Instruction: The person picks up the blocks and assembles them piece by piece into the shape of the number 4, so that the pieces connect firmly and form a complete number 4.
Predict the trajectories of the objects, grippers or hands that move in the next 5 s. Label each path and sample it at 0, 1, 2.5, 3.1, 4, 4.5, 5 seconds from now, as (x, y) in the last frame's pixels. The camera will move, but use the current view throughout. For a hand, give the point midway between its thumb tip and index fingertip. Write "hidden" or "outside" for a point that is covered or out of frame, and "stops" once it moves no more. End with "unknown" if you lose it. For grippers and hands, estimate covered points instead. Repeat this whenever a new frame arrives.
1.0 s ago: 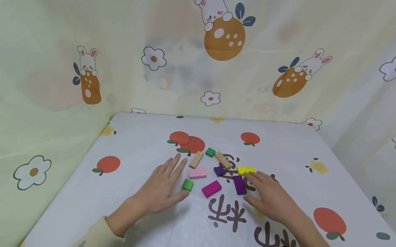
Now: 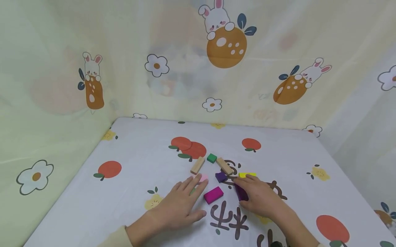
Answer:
long purple block: (241, 193) (240, 192) (220, 224) (220, 224) (221, 223) (223, 225) (221, 219)
left hand: (213, 193) (218, 208) (218, 211) unknown
right hand: (241, 191) (242, 189) (222, 221) (221, 222) (218, 218) (228, 197) (217, 192)

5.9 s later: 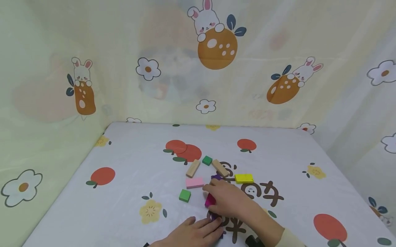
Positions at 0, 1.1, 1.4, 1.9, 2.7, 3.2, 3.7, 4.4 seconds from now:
magenta block: (210, 200) (218, 204) (218, 204) (218, 206) (217, 206) (216, 206) (217, 205) (217, 202)
right hand: (211, 198) (221, 205) (221, 205) (223, 203) (221, 204) (222, 204) (222, 203) (218, 177)

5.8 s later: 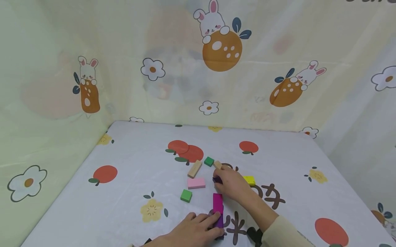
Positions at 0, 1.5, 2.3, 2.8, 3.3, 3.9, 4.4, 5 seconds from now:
small dark purple block: (217, 180) (218, 188) stops
yellow block: (249, 180) (249, 180) (249, 180) (249, 180) (247, 179) (244, 178) (232, 184) (228, 189)
left hand: (227, 243) (229, 241) (229, 241) (227, 225) (229, 208) (230, 210) unknown
right hand: (220, 181) (221, 187) (222, 189) (222, 188) (232, 177) (247, 178) (235, 184) (232, 189)

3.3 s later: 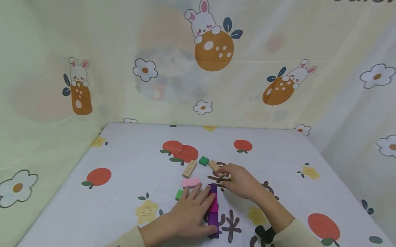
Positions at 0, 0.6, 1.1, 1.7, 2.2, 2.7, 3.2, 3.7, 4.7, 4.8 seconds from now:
yellow block: (240, 178) (237, 178) (225, 185) (222, 189) (221, 190) (222, 188) stops
right hand: (225, 176) (241, 177) (229, 184) (226, 188) (225, 189) (224, 187) (222, 201) (221, 205) (221, 209) (220, 210)

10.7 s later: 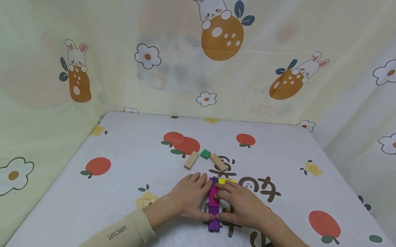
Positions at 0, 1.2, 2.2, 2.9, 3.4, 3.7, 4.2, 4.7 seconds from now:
right hand: (221, 205) (220, 201) (223, 165) (221, 162) (221, 163) (222, 163) (220, 162) (217, 165)

